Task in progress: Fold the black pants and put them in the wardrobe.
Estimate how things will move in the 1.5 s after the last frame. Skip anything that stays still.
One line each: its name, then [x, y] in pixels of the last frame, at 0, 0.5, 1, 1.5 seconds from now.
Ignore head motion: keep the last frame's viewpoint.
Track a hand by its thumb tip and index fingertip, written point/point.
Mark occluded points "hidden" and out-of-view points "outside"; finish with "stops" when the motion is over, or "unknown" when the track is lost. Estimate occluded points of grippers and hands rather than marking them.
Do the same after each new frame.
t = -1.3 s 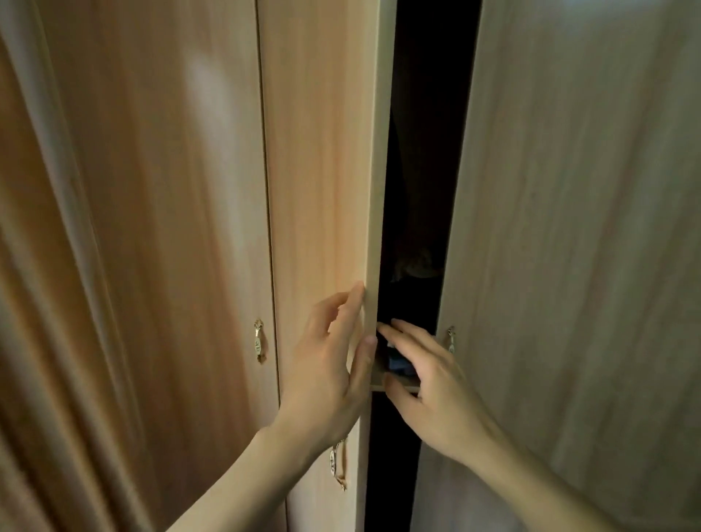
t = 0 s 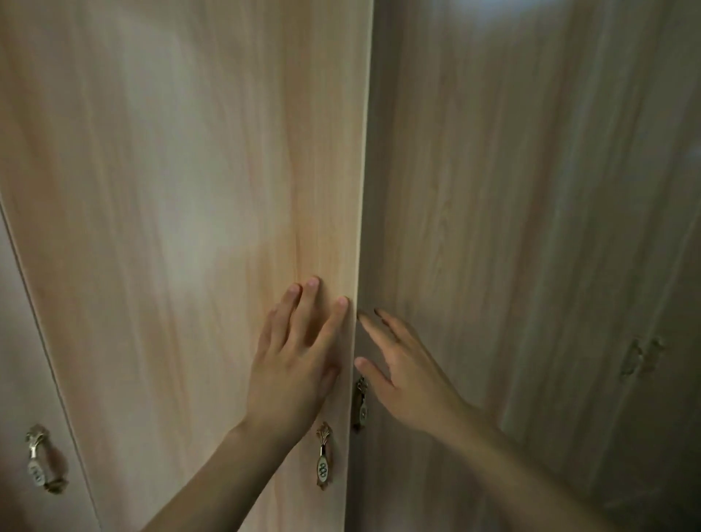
light wood wardrobe door: [197, 263] [200, 249] [196, 247] [194, 252]
left hand: [333, 366]/[333, 299] [332, 335]/[329, 285] [323, 330]/[328, 276] [340, 329]/[328, 286]
right hand: [357, 355]/[359, 310] [344, 324]/[385, 260] [350, 328]/[386, 264] [364, 323]/[381, 269]

